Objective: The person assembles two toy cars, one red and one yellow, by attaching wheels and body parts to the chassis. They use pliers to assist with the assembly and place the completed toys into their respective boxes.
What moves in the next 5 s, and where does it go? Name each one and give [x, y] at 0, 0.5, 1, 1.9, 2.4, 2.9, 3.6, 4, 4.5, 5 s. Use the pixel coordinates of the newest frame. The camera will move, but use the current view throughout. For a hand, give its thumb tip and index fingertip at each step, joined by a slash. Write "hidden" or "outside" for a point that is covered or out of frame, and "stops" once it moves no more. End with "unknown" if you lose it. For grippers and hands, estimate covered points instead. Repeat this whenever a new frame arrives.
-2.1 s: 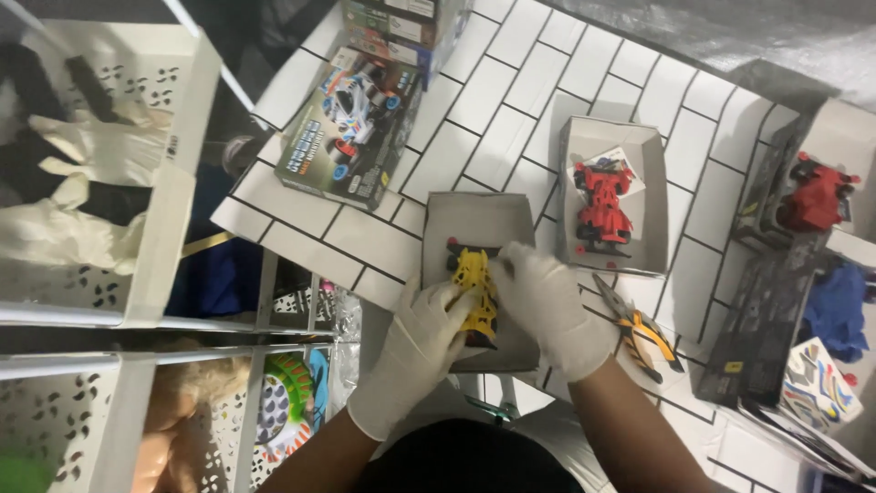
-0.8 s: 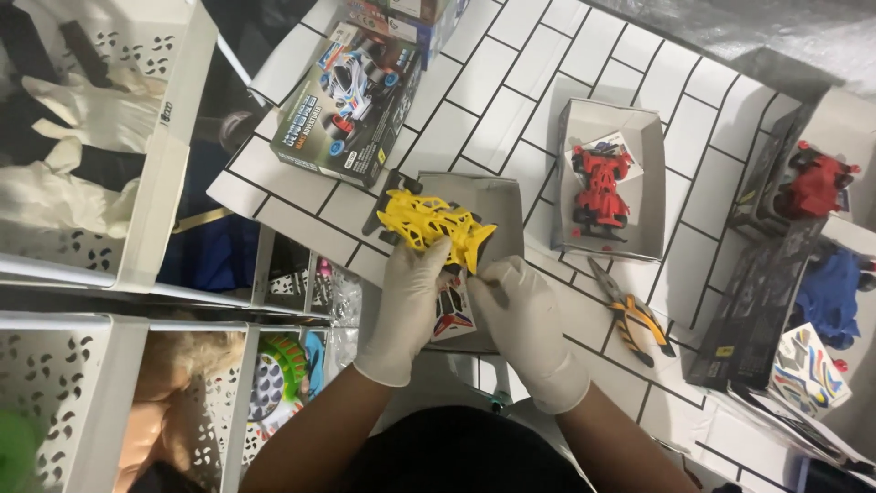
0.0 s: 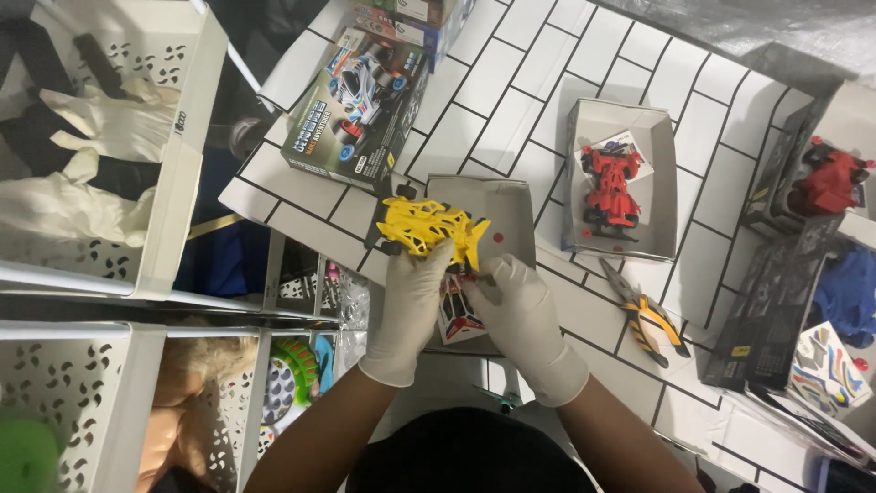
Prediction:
yellow toy car body: [433, 229] [441, 237] [434, 235] [446, 233] [449, 231] [465, 233] [457, 239] [438, 227] [476, 259] [502, 279]
black toy car chassis: [424, 231] [431, 237] [421, 239] [435, 229] [441, 228] [457, 228] [449, 236] [437, 229] [459, 242] [494, 269]
left hand: [455, 236]/[422, 217] [454, 237]/[437, 215] [447, 243]/[425, 223] [482, 249]/[457, 225] [472, 252]/[457, 237] [489, 259]/[473, 245] [491, 245]/[464, 225] [460, 234]/[441, 223] [417, 195]/[446, 219] [467, 231]/[465, 222]
right hand: [469, 284]/[480, 274] [483, 277]/[488, 256] [476, 272]/[479, 263] [466, 299]/[481, 258] [459, 288]/[469, 279] [474, 298]/[485, 283] [476, 296]/[486, 278] [482, 300]/[489, 254] [472, 305]/[497, 243] [500, 253]/[498, 236]

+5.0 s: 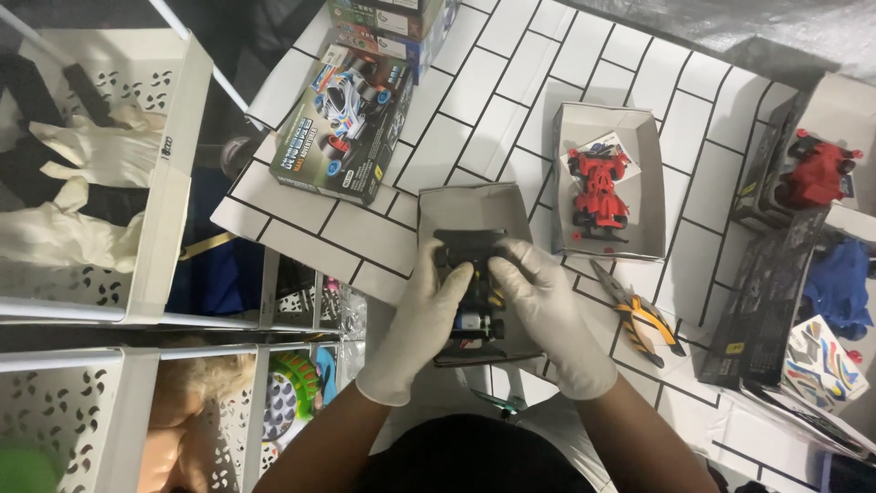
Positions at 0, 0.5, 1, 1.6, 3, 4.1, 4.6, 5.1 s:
black toy car chassis: [471, 285] [470, 282] [460, 312] stops
small black wheel: [515, 252] [520, 261] [501, 246] [502, 214] [449, 218] stops
left hand: [451, 244]/[450, 234] [473, 277]/[442, 224] [495, 255]/[503, 233] [468, 233]/[474, 209] [471, 282]/[469, 269] [488, 285]/[484, 253] [495, 274]/[500, 253] [492, 237]/[487, 223]
right hand: [488, 262]/[487, 245] [510, 270]/[503, 248] [492, 248]/[491, 236] [500, 216]/[497, 200] [467, 252]/[466, 249] [485, 273]/[477, 260] [487, 266]/[486, 254] [486, 232]/[491, 226]

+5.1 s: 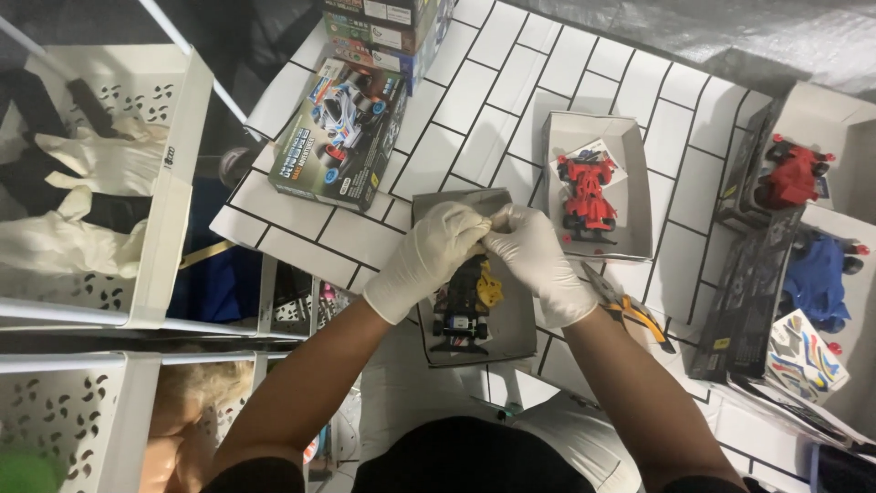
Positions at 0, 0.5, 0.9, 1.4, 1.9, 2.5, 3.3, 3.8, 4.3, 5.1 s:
black toy car chassis: [461, 301] [461, 301] [448, 283] [449, 282] [439, 272] [440, 278] [436, 267] [427, 254] [440, 261] [458, 259]
small silver motor: [461, 323] [461, 323] [456, 317] [465, 321] [450, 319] [449, 325] [441, 307] [436, 296] [444, 298] [455, 302]
left hand: [485, 238]/[480, 224] [447, 243]/[455, 214] [444, 266]/[430, 222] [474, 287]/[469, 252] [463, 286]/[459, 261] [457, 286]/[458, 267] [456, 282]/[456, 259] [443, 264]/[433, 244] [453, 277]/[449, 254] [458, 268]/[458, 244]
right hand: [479, 233]/[484, 228] [489, 225]/[485, 216] [462, 282]/[454, 235] [473, 273]/[473, 260] [491, 254]/[485, 243] [464, 272]/[468, 272] [458, 266]/[459, 267] [481, 257]/[474, 237] [456, 254]/[456, 259] [461, 271]/[460, 259]

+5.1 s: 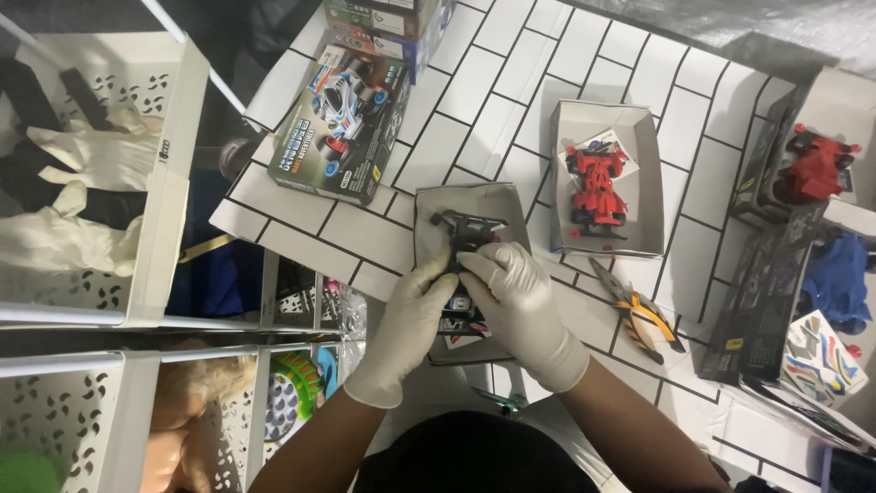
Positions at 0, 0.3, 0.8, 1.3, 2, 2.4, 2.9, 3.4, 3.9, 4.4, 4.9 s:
black toy car chassis: [463, 267] [467, 261] [441, 248] [432, 252] [493, 298] [493, 298] [493, 298] [493, 275] [517, 266] [514, 266] [521, 266]
small silver motor: [460, 303] [453, 294] [443, 282] hidden hidden [481, 299] [481, 299] [481, 298] [489, 293] [485, 286] [489, 280]
left hand: [463, 268]/[463, 242] [461, 265]/[455, 236] [440, 276]/[436, 239] [477, 275]/[443, 240] [508, 275]/[523, 244] [496, 237]/[501, 217] [481, 230]/[483, 208] [473, 278]/[450, 266] [470, 300]/[459, 283] [466, 264]/[469, 246] [477, 252]/[478, 234]
right hand: [466, 269]/[466, 258] [465, 269]/[468, 253] [480, 278]/[483, 245] [561, 276]/[559, 267] [512, 262]/[510, 247] [490, 227]/[490, 217] [482, 214]/[484, 209] [493, 244]/[492, 217] [511, 248]/[510, 226] [518, 249]/[519, 232] [536, 253]/[537, 244]

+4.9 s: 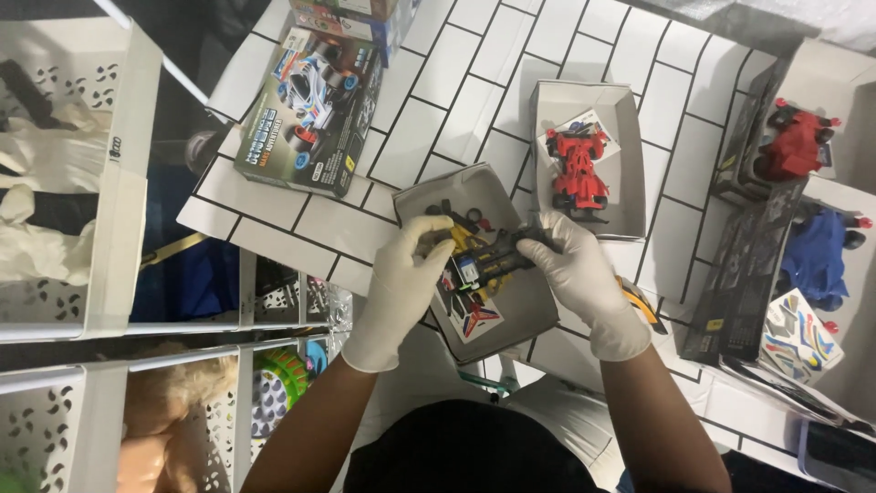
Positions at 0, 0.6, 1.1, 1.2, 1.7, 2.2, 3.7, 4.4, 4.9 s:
black toy car chassis: [495, 259] [487, 252] [478, 294] [483, 297] [477, 308] [439, 291] [447, 323] stops
axle with green gear and wheel: [463, 279] [477, 218] [495, 245] [497, 246] [507, 260] [587, 261] [477, 215] stops
small silver motor: [468, 271] [477, 237] [480, 260] [487, 267] [493, 278] [451, 256] hidden hidden hidden
left hand: [453, 244]/[454, 225] [453, 229]/[474, 233] [474, 246]/[479, 238] [482, 246]/[488, 235] [483, 261]/[496, 263] [471, 250]/[463, 235] [471, 263]/[462, 271] [485, 243]/[487, 213] [481, 229]/[486, 213]
right hand: [516, 242]/[517, 232] [511, 296]/[528, 288] [537, 251]/[532, 204] [522, 253]/[514, 228] [519, 266]/[522, 251] [561, 257]/[553, 253] [499, 203]/[488, 199] [481, 230]/[479, 218] [474, 237]/[472, 236]

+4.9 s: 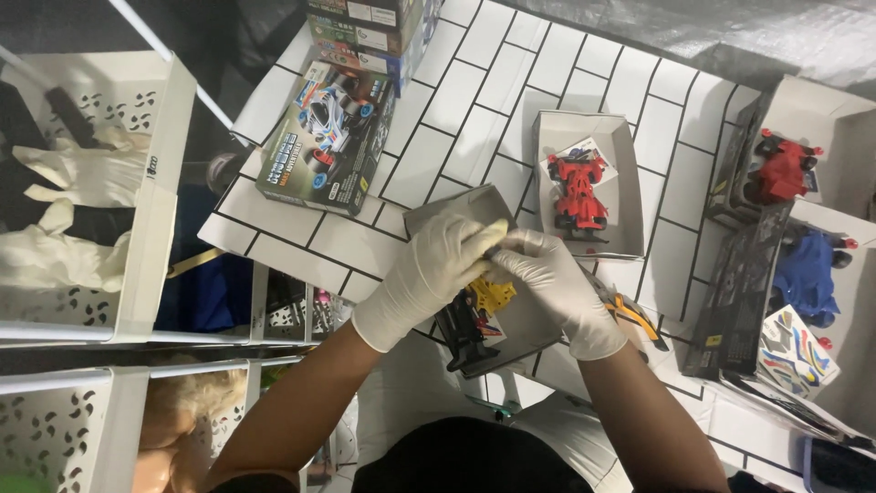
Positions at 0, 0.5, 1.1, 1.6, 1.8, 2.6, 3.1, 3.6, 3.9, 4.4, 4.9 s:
black toy car chassis: [463, 329] [463, 329] [463, 329] [457, 309] [457, 305] [484, 305] [484, 297] [472, 296] stops
orange-handled pliers: [626, 310] [626, 310] [626, 310] [626, 310] [626, 310] [626, 310] [626, 310] [626, 310] [626, 310] [597, 315] [509, 296]
small silver motor: hidden hidden [453, 288] hidden hidden hidden [513, 292] [507, 296] [487, 285] [452, 268] [456, 274]
left hand: [488, 243]/[493, 229] [495, 260]/[490, 243] [473, 247]/[486, 208] [429, 271]/[418, 261] [422, 281]/[412, 262] [484, 312]/[484, 270] [480, 306]/[461, 261] [509, 316]/[507, 274] [497, 300]/[497, 265] [443, 268]/[470, 245] [446, 274]/[479, 269]
right hand: [482, 251]/[480, 250] [483, 255]/[489, 260] [498, 233]/[491, 226] [454, 294]/[438, 269] [455, 294]/[446, 267] [484, 295]/[484, 284] [507, 286]/[516, 287] [507, 299]/[513, 294] [525, 318]/[540, 269] [583, 343]/[598, 318] [527, 327]/[508, 284]

